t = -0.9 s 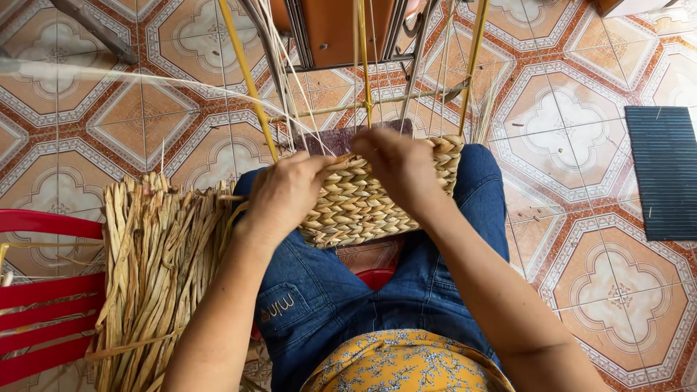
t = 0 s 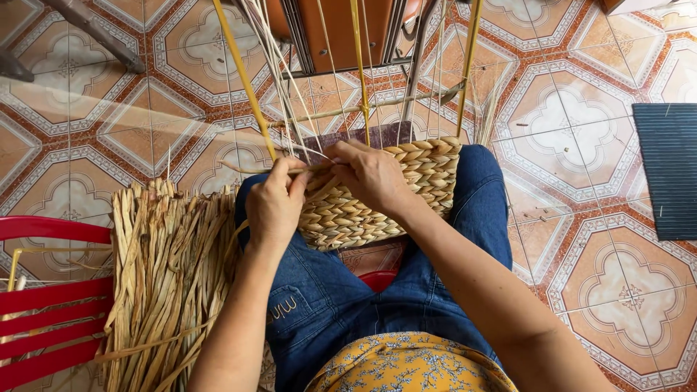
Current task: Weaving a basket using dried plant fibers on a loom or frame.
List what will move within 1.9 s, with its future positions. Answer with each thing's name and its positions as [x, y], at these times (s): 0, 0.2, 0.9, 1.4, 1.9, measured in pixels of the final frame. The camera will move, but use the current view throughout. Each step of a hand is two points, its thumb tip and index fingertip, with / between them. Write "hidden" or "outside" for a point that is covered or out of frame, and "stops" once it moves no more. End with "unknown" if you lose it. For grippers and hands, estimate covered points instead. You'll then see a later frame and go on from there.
dried plant fiber strand: [318, 170] [313, 169] [317, 162] [303, 150] [292, 145]
left hand: [305, 168]/[299, 162] [305, 170]/[299, 167] [313, 167]/[310, 167] [337, 183]/[326, 171] [316, 148]/[312, 145]

